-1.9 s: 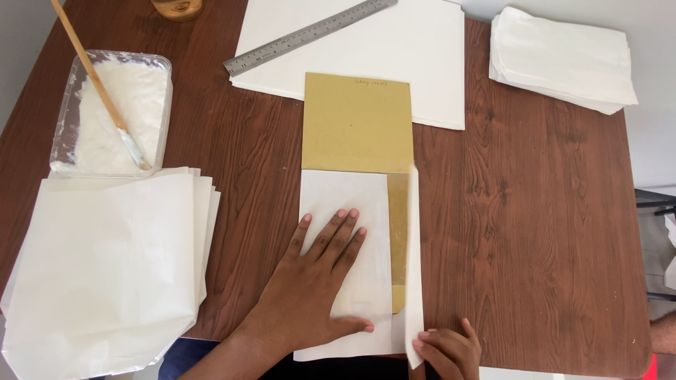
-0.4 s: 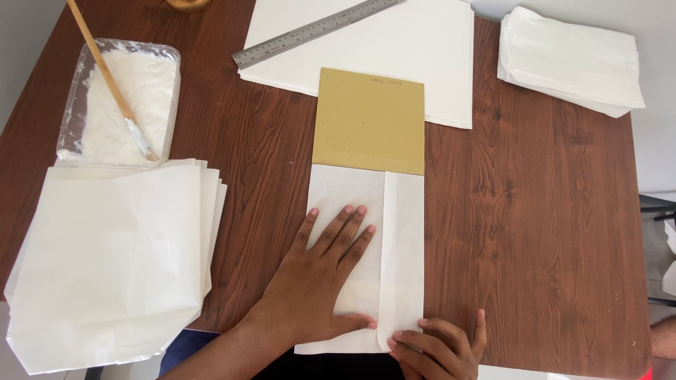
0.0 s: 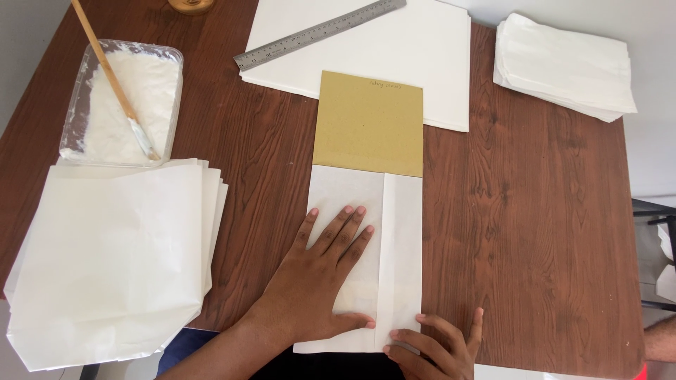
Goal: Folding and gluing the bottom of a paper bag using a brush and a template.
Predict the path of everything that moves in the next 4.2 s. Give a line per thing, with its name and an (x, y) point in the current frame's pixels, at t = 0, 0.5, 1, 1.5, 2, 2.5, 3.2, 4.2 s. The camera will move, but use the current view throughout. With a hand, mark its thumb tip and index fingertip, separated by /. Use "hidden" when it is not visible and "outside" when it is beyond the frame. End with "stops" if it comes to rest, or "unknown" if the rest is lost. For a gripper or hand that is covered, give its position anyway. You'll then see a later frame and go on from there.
white paper bag: (365, 260) (365, 271) (371, 248) (369, 247) (361, 265) (359, 269) (365, 268) (341, 294)
yellow cardboard template: (370, 126) (372, 127) (372, 127) (372, 127) (372, 127) (372, 127) (368, 127) (361, 147)
left hand: (379, 325)/(371, 227) (388, 244)/(373, 189) (396, 263)/(386, 183) (397, 262)/(392, 195) (384, 217)/(384, 185) (380, 214)/(380, 184) (383, 209)/(378, 182) (296, 360)/(318, 336)
right hand: (388, 348)/(389, 353) (431, 294)/(440, 237) (405, 286)/(419, 219) (404, 289)/(408, 223) (402, 289)/(403, 224) outside/(379, 286) outside/(378, 368) (442, 377)/(434, 354)

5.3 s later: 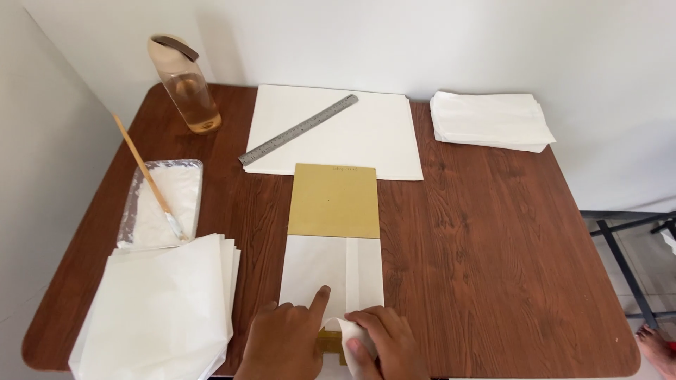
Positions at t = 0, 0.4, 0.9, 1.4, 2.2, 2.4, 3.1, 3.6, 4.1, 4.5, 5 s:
white paper bag: (335, 290) (332, 285) (333, 285) (337, 292) (336, 294) (336, 298) (332, 298) (333, 298) (325, 302) (336, 295) (338, 305)
left hand: (306, 343)/(323, 290) (326, 314)/(332, 318) (327, 288)/(315, 306) (335, 279)/(322, 292) (335, 269)/(327, 280) (347, 269)/(330, 278) (341, 260)/(332, 265) (334, 269)/(330, 270) (336, 259)/(329, 242) (336, 260)/(330, 243) (324, 268)/(337, 266)
right hand: (353, 339)/(347, 317) (359, 322)/(352, 327) (353, 302)/(355, 309) (351, 295)/(351, 295) (350, 288)/(357, 301) (351, 287)/(356, 298) (345, 320)/(338, 289) (341, 320)/(340, 282) (330, 334)/(326, 288) outside/(315, 366) (356, 361)/(347, 324)

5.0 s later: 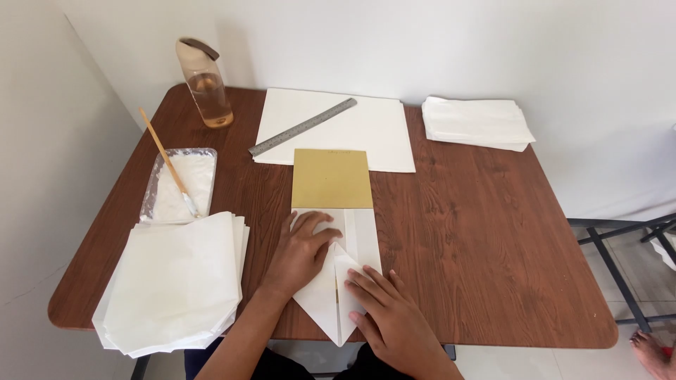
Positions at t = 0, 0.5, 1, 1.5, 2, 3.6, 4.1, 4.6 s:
white paper bag: (337, 269) (337, 265) (334, 261) (330, 268) (333, 269) (302, 228) hidden hidden
wooden glue brush: (170, 165) (170, 165) (170, 165) (170, 165) (170, 165) (170, 165) (158, 128) (282, 123)
left hand: (325, 241)/(337, 238) (316, 242)/(330, 251) (322, 251)/(341, 236) (337, 245)/(334, 244) (325, 242)/(328, 234) (302, 257)/(308, 239) unknown
right hand: (353, 314)/(345, 283) (344, 301)/(343, 258) (339, 286)/(337, 251) (343, 283)/(336, 262) (344, 285)/(340, 258) (162, 150)/(175, 151) (124, 107)/(141, 120) (274, 85)/(280, 96)

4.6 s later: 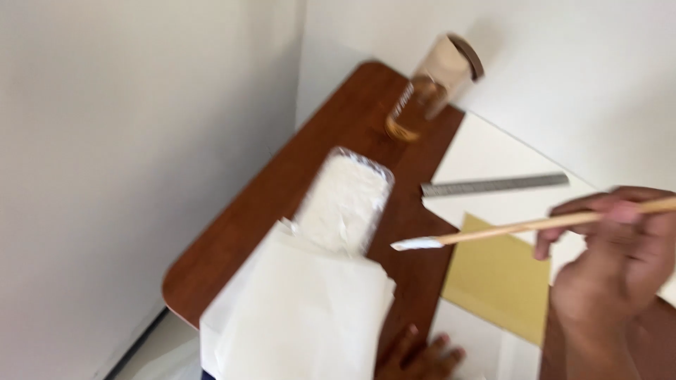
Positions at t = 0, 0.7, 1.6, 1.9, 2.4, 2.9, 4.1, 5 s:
wooden glue brush: (539, 224) outside outside outside outside outside outside outside
right hand: (616, 206)/(592, 211) outside outside outside outside outside outside outside

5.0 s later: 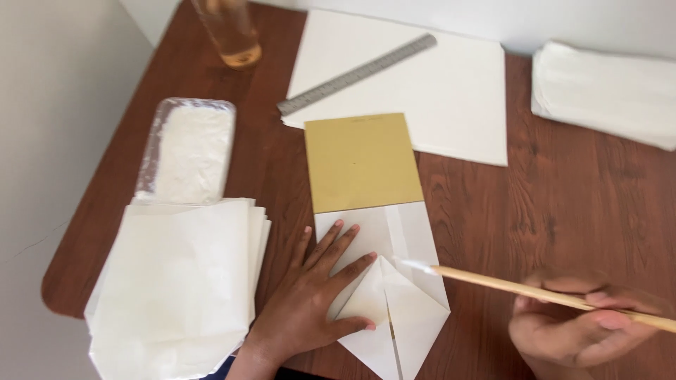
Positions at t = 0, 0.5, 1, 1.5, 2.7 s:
white paper bag: (380, 283) (373, 248) hidden hidden (371, 275)
wooden glue brush: (539, 294) (384, 182) (185, 98) (402, 158) (556, 356)
left hand: (375, 325)/(374, 256) (347, 282)/(361, 258) unknown
right hand: (610, 300)/(603, 288) (411, 175)/(425, 164) (160, 111)/(181, 107) (460, 103)/(449, 118) (569, 361)/(551, 347)

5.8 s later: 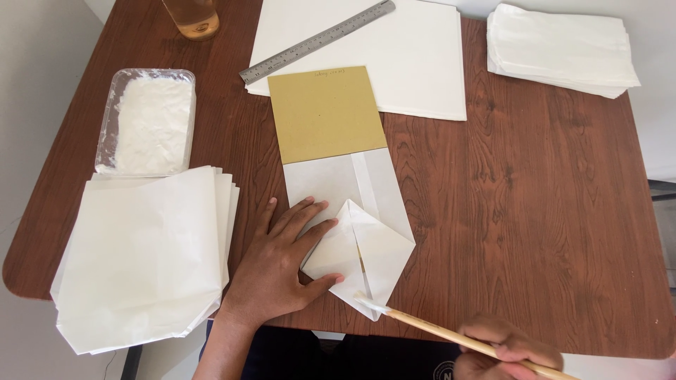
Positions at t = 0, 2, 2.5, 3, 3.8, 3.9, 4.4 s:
white paper bag: (351, 230) hidden (334, 226) (347, 268) stops
yellow cardboard template: (326, 115) (326, 115) (326, 115) (349, 142) stops
wooden glue brush: (475, 345) (146, 93) (140, 83) stops
right hand: (526, 362)/(500, 351) (110, 63)/(121, 68) (370, 244)/(364, 243) (378, 328)/(378, 317) (383, 334)/(374, 333) stops

